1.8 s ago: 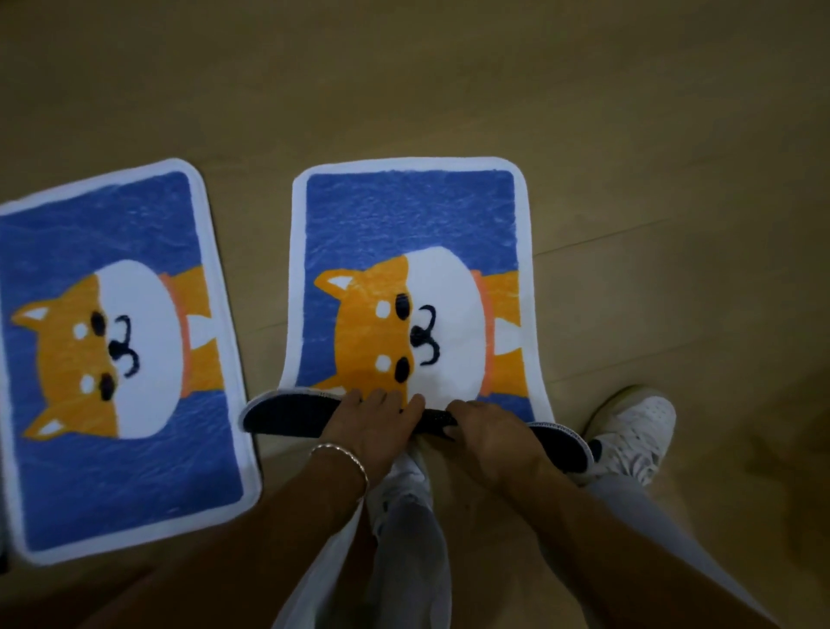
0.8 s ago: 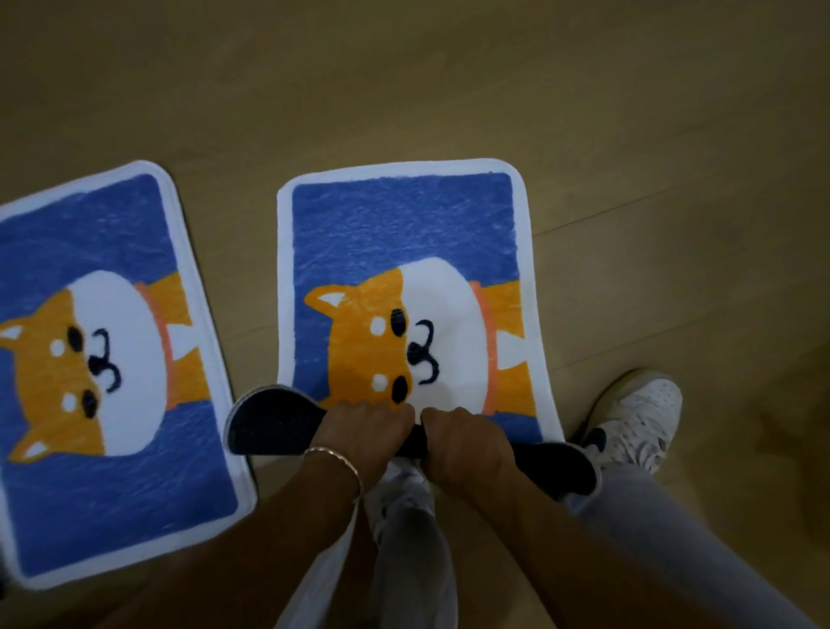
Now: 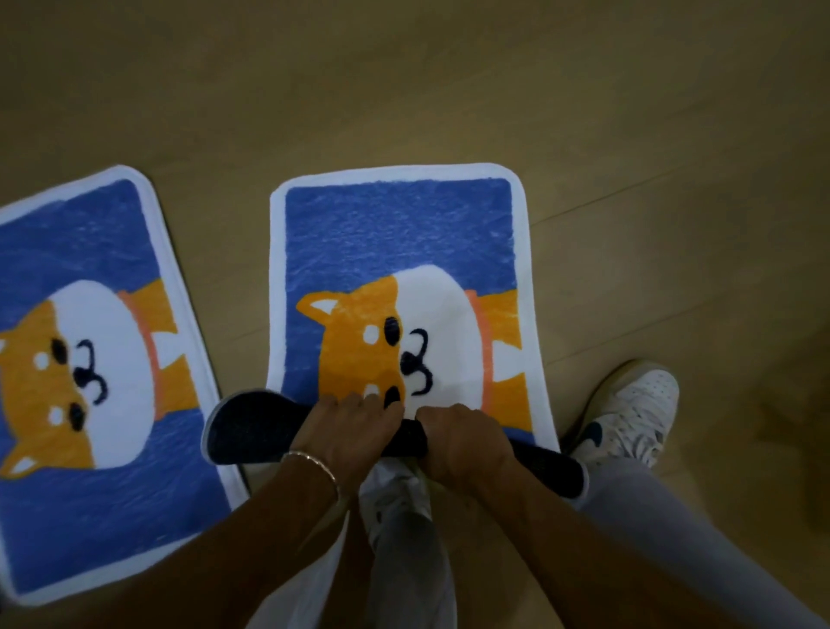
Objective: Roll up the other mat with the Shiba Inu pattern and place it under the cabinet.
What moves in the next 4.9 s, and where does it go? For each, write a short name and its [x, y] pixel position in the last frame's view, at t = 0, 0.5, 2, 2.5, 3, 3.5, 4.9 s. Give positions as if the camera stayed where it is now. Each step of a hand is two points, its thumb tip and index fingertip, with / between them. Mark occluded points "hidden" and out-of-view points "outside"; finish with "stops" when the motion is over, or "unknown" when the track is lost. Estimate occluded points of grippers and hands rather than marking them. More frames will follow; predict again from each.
blue Shiba Inu mat: [402, 324] [405, 337] [423, 335] [429, 334] [438, 335] [456, 287] [491, 278]
left hand: [354, 456]/[377, 420] [368, 465]/[391, 420] [362, 436]/[399, 397] [367, 430]/[407, 378] [398, 420]/[422, 372] [400, 346]/[436, 298] [462, 336]/[488, 290]
right hand: [412, 439]/[418, 419] [425, 441]/[426, 411] [429, 433]/[431, 424] [430, 435]/[437, 398] [439, 431]/[448, 385] [486, 364]/[492, 327] [503, 342]/[505, 305]

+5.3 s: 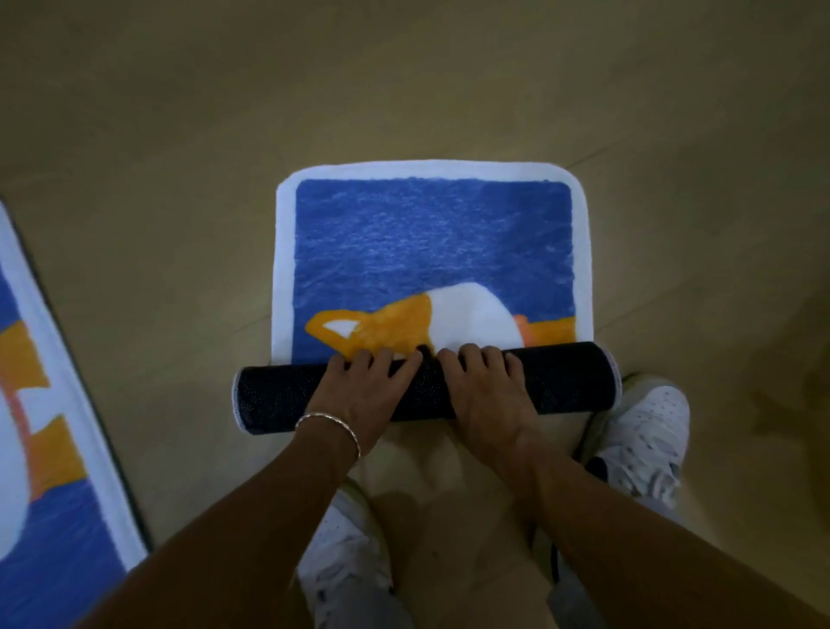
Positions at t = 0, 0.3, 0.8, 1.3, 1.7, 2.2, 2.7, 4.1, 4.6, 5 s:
blue Shiba Inu mat: [431, 301] [438, 305] [437, 321] [438, 344] [442, 350] [441, 372] [441, 378] [451, 415] [444, 392] hidden
left hand: [363, 419]/[392, 360] [393, 410]/[431, 346] [407, 414]/[436, 350] [415, 423]/[442, 363] [418, 406]/[435, 350] [415, 420]/[439, 356] [412, 416]/[444, 346] [415, 450]/[434, 358] [400, 428]/[430, 318] unknown
right hand: [463, 421]/[454, 373] [452, 401]/[445, 349] [475, 434]/[464, 374] [483, 449]/[469, 385] [487, 431]/[473, 361] [491, 435]/[476, 360] [488, 425]/[481, 353] [487, 442]/[476, 358] [485, 429]/[472, 325] unknown

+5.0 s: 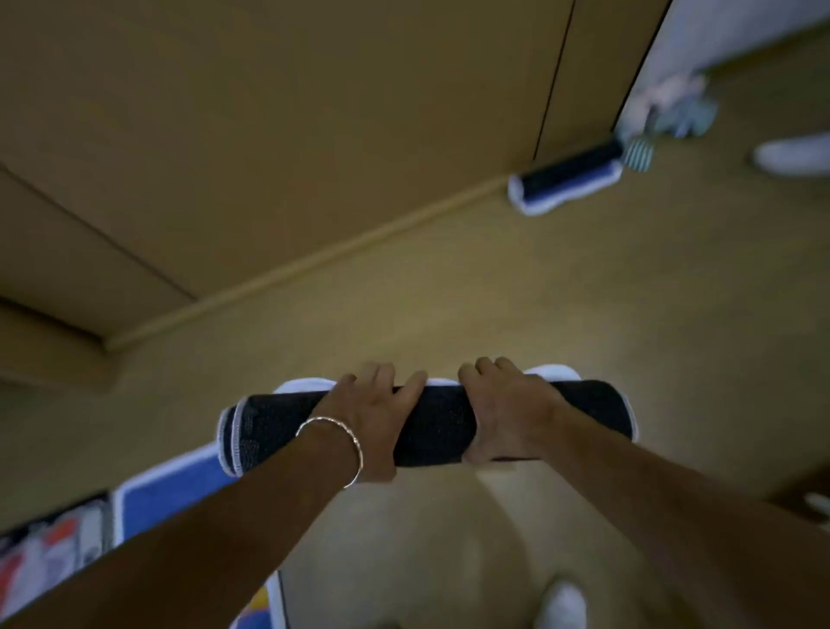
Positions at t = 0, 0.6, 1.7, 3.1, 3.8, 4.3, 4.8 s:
blue Shiba Inu mat: [431, 423] hidden hidden outside outside [454, 208] [459, 211]

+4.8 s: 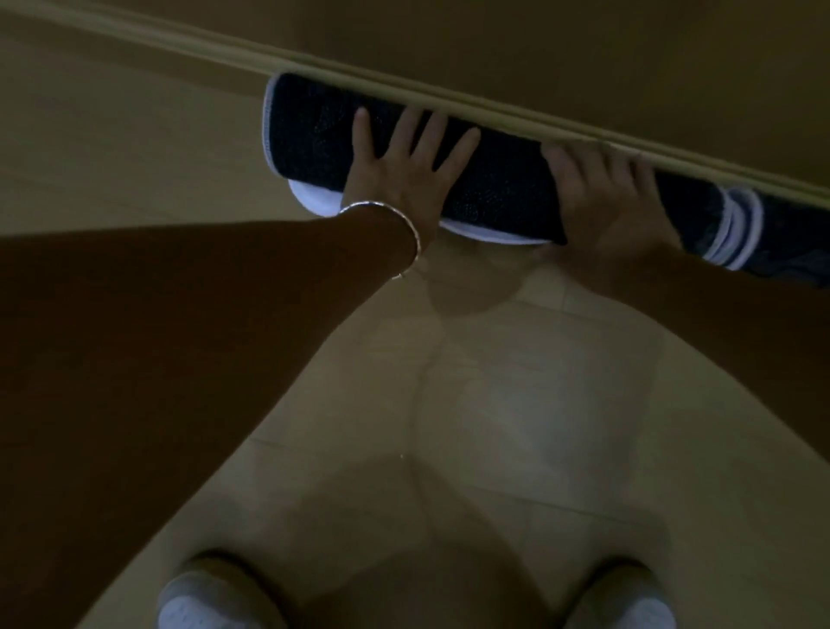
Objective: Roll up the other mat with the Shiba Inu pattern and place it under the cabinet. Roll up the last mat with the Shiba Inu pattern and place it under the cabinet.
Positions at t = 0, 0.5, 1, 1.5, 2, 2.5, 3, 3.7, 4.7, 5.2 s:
blue Shiba Inu mat: [503, 179] [517, 148] [517, 148] hidden hidden hidden hidden hidden hidden hidden
left hand: [419, 199]/[477, 113] outside/[8, 207] unknown
right hand: [539, 249]/[551, 141] [404, 404]/[396, 245] unknown

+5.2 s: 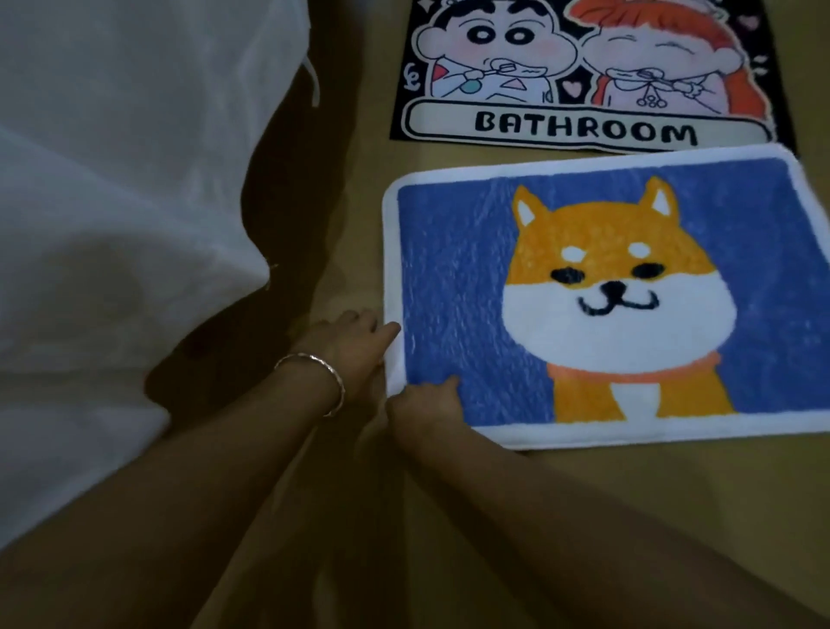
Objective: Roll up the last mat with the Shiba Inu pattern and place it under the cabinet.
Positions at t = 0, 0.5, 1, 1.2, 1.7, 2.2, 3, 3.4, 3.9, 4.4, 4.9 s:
blue Shiba Inu mat: [612, 296] [723, 307] [766, 316] [773, 320] [775, 317] [775, 318] [762, 320] [759, 317] [770, 321] [783, 335] [779, 351]
left hand: [385, 366]/[401, 310] [561, 431]/[598, 389] [633, 459]/[671, 433] [632, 467]/[665, 430] [627, 469]/[658, 429] [632, 476]/[663, 394] [651, 468]/[698, 368] [652, 440]/[690, 367] [655, 501]/[692, 449] [733, 503]/[722, 480] [745, 517]/[774, 486]
right hand: [399, 419]/[404, 405] [690, 556]/[688, 510] [684, 509]/[721, 414] [647, 460]/[685, 358] [654, 440]/[680, 346] [641, 455]/[684, 350] [775, 564]/[799, 504] [704, 540]/[762, 437] [723, 518]/[766, 418] [760, 544]/[758, 554] [781, 543]/[782, 529]

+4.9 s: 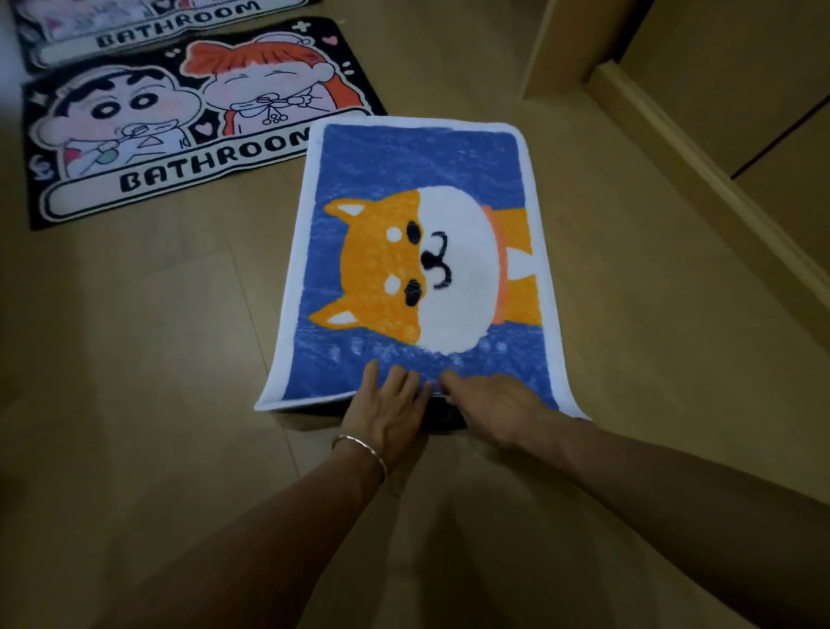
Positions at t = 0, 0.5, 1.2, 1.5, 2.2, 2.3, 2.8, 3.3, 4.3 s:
blue Shiba Inu mat: [423, 263] [425, 261] [426, 292] [423, 305] [427, 319] [427, 319] [428, 323] [422, 333] [425, 334]
left hand: [415, 398]/[432, 363] [389, 413]/[391, 391] [421, 396]/[420, 389] [415, 436]/[413, 414] [412, 466]/[428, 421] [418, 452]/[436, 409] [413, 451]/[428, 412] [409, 466]/[422, 424] [412, 453]/[431, 391]
right hand: [447, 402]/[448, 392] [461, 396]/[454, 390] [463, 428]/[455, 408] [461, 440]/[454, 421] [460, 456]/[442, 425] [460, 459]/[447, 434] [462, 449]/[452, 424] [467, 452]/[450, 423] [475, 456]/[452, 415]

